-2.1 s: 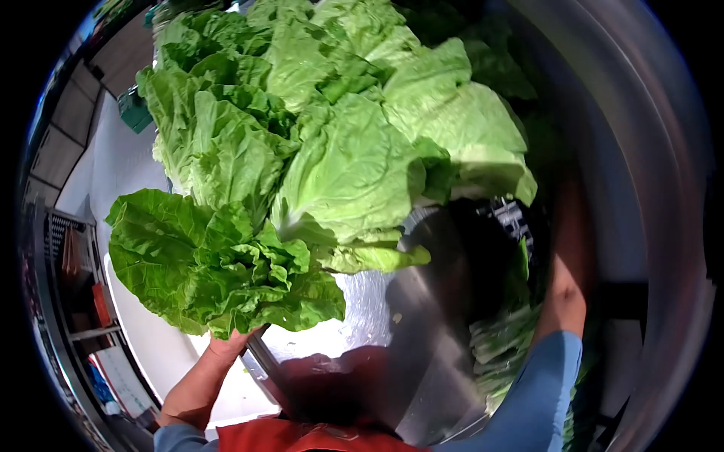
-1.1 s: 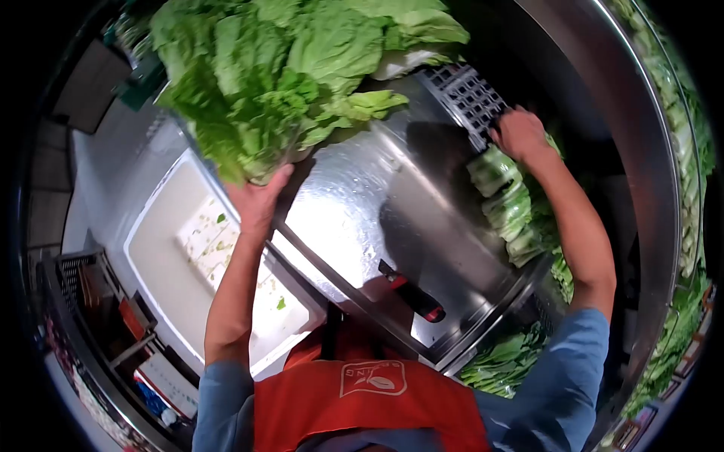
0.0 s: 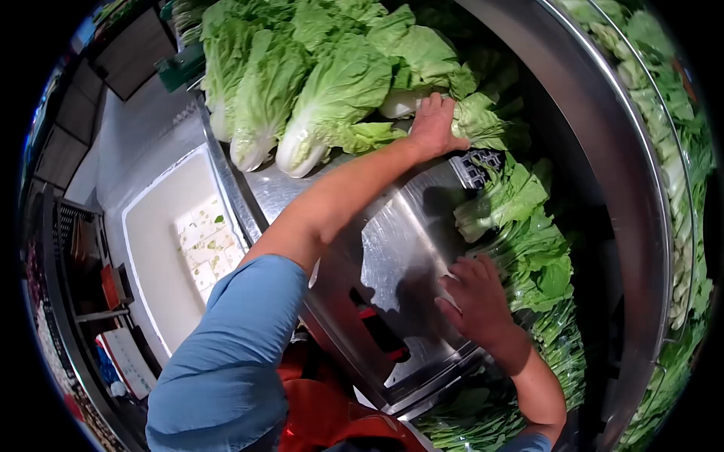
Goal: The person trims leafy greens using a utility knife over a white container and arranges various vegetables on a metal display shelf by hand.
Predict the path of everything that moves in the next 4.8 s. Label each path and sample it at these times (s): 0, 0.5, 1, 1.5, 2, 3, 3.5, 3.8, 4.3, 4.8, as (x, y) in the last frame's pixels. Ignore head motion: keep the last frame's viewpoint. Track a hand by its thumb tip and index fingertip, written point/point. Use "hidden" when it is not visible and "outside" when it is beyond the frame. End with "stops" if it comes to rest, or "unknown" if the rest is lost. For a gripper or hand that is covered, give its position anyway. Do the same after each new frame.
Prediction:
large napa cabbage: (264, 99) (264, 99) (264, 99) (264, 99) (269, 90) (269, 92) (270, 94) (276, 96) (375, 87) (375, 88)
napa cabbage with a loose leaf: (334, 102) (334, 102) (334, 102) (334, 102) (334, 102) (452, 114) (440, 110) (439, 110) (450, 122) (448, 119)
small napa cabbage: (481, 119) (485, 117) (486, 116) (452, 125) (452, 125) hidden hidden hidden hidden hidden
left hand: (464, 146)/(450, 109) (475, 137)/(451, 107) (479, 144)/(449, 104) (256, 137)/(227, 113) (273, 143)/(235, 115) (268, 141)/(234, 119) (267, 144)/(239, 119) (275, 156)/(249, 127) (361, 144)/(337, 100) (359, 147)/(334, 95)
right hand: (442, 304)/(444, 283) (434, 317)/(437, 300) (425, 324)/(427, 306) (397, 320)/(394, 300) (317, 172)/(327, 166) (386, 146)/(416, 135) (393, 130)/(413, 121) (392, 129)/(412, 123) (392, 133)/(412, 126) (406, 141)/(412, 144)

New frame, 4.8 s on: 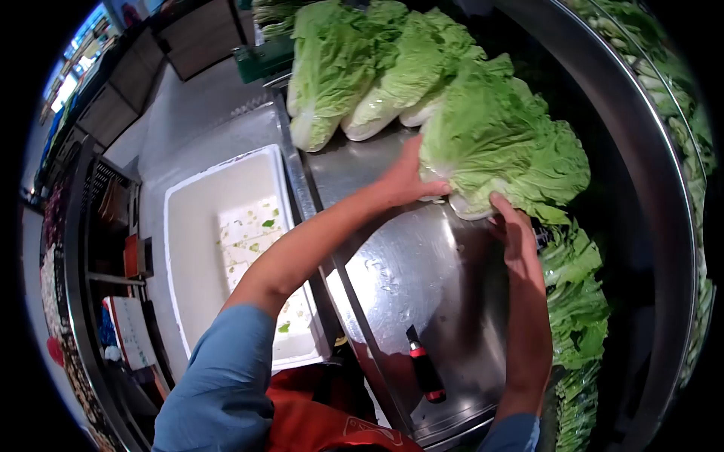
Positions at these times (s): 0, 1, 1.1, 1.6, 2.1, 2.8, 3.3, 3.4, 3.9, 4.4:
large napa cabbage: (475, 136) (468, 141) (462, 148) stops
napa cabbage: (325, 81) (325, 81) (325, 81) (325, 69) (305, 87) (419, 101) (407, 113) stops
long napa cabbage: hidden hidden hidden hidden hidden (321, 63) (321, 63) (321, 63) (318, 56) (345, 65)
left hand: (448, 190)/(431, 132) (419, 182)/(403, 131) (382, 155)/(360, 118) (348, 117)/(301, 81) (340, 115)/(299, 94) (425, 143)/(396, 89) (308, 64)/(265, 50) (316, 69)/(274, 48) (333, 65)/(297, 47) (343, 74)/(334, 43)
right hand: (495, 194)/(494, 196) (518, 197)/(504, 206) (510, 206)/(502, 213) (439, 254)/(450, 235) (438, 255)/(449, 230) stops

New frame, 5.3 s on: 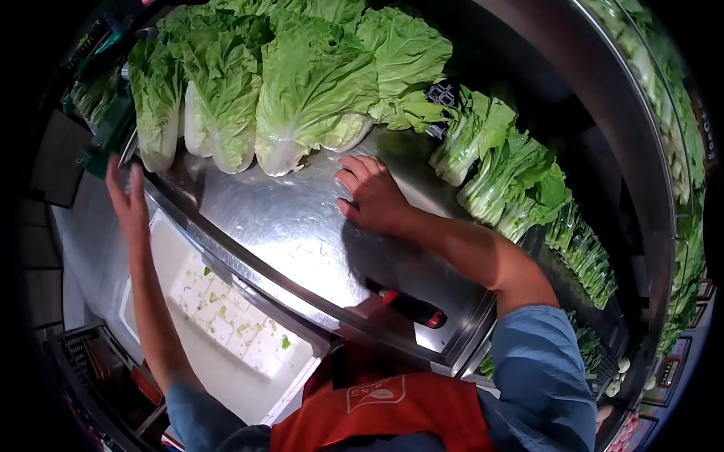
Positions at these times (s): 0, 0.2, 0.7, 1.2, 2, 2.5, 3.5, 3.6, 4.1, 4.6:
left hand: (135, 169)/(116, 155) (169, 279)/(157, 263) (217, 381)/(216, 378) (245, 423)/(243, 422) outside outside (87, 335)/(89, 336) (75, 310)/(75, 311) (64, 275)/(65, 273) (52, 194)/(53, 185)
right hand: (342, 204)/(341, 176) (343, 207)/(343, 180) (400, 104)/(398, 106) (389, 136)/(388, 135) outside outside (98, 355)/(103, 353) (98, 351)/(103, 350) (83, 288)/(88, 286) (68, 242)/(74, 238)

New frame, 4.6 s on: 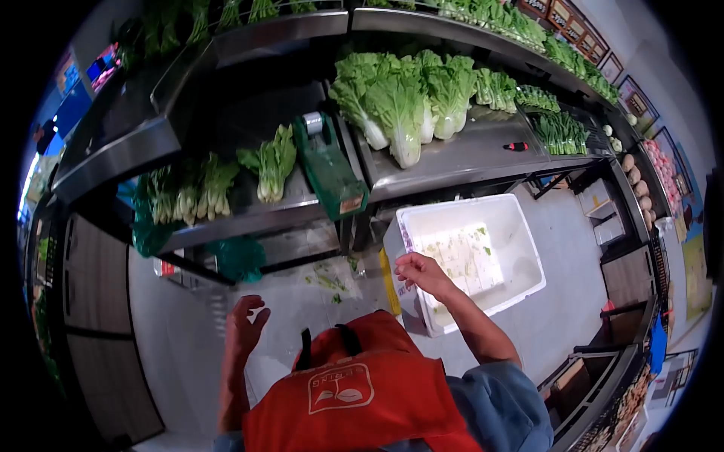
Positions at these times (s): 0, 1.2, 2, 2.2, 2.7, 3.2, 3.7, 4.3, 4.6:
long napa cabbage: (400, 116) (397, 109) (398, 117) (399, 116) (406, 116) (420, 116) (406, 115) (403, 132) (403, 132)
left hand: (266, 311)/(259, 300) (394, 144)/(398, 129) (412, 115)/(417, 90) (410, 116)/(414, 91) (405, 117)/(405, 85) (413, 115)/(409, 87) (402, 118)/(397, 91) (430, 119)/(429, 99) (451, 130)/(460, 112)
right hand: (400, 268)/(397, 265) (401, 143)/(425, 123) (403, 144)/(424, 127) (403, 143)/(425, 126) (412, 140)/(434, 124) (423, 142)/(447, 127) (405, 137)/(429, 121) (437, 132)/(449, 124) (467, 111)/(472, 111)

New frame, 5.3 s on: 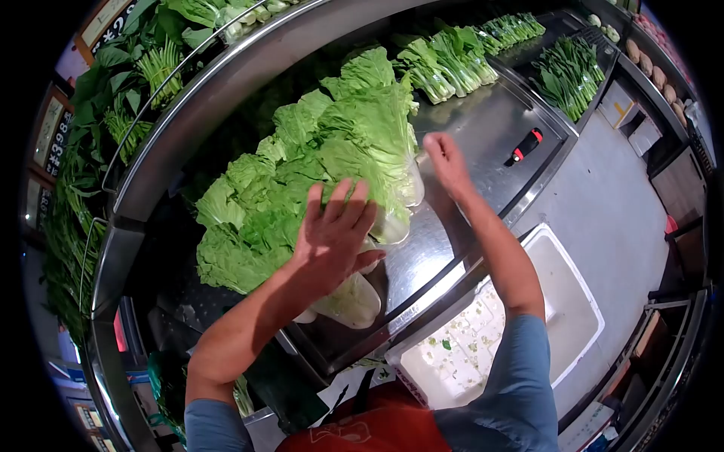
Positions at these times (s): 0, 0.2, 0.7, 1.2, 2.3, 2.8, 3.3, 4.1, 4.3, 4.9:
napa cabbage with a loose leaf: (371, 79) (371, 79) (371, 79) (371, 79) (481, 121) (374, 232) (378, 239) stops
small napa cabbage: hidden hidden hidden hidden hidden hidden (351, 67) (351, 67) (386, 60) (481, 189)
left hand: (375, 257)/(372, 206) (397, 213)/(401, 157) (392, 172)/(379, 124) (389, 171)/(379, 126) (380, 166)/(371, 132) (373, 165)/(374, 130) (379, 179)/(370, 136) (374, 183)/(368, 138) (366, 180)/(368, 138) (364, 183)/(373, 138)
right hand: (427, 141)/(425, 139) (399, 128)/(395, 124) (411, 119)/(415, 113) (393, 118)/(399, 115) (504, 157)/(483, 147) (402, 265)/(404, 232) (440, 270)/(437, 251) (379, 94)/(384, 88) (386, 85)/(406, 69) (466, 239)/(477, 202)

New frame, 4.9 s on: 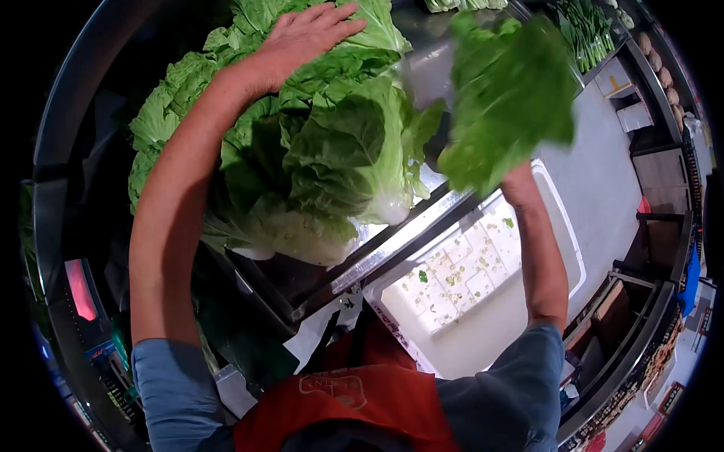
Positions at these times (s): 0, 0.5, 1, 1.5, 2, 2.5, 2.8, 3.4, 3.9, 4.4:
napa cabbage with a loose leaf: (362, 153) (362, 153) (362, 153) (362, 153) (362, 153) (335, 166) (329, 173) (332, 163) stops
small napa cabbage: (503, 102) (420, 119) (428, 119) (428, 117) (425, 108) (424, 126) (403, 140) (424, 127) (409, 123) (409, 123)
long napa cabbage: (288, 220) (288, 220) (288, 220) (288, 220) (265, 214) (241, 235) (245, 236) (253, 225) (242, 239) (242, 239)
left hand: (345, 75)/(364, 21) (339, 50)/(363, 12) (270, 71)/(269, 18) (254, 316)/(235, 287) (322, 250)/(303, 222) (305, 274)/(298, 262) (303, 271)/(300, 264) (310, 270)/(304, 256) (325, 305)/(313, 282) (245, 447)/(235, 436)
right hand: (473, 160)/(484, 120) (425, 190)/(423, 143) (410, 167)/(416, 125) (429, 180)/(435, 140) (416, 169)/(419, 148) (412, 172)/(414, 151) (399, 187)/(403, 158) (411, 182)/(426, 149) (421, 182)/(444, 134) (324, 395)/(320, 385)

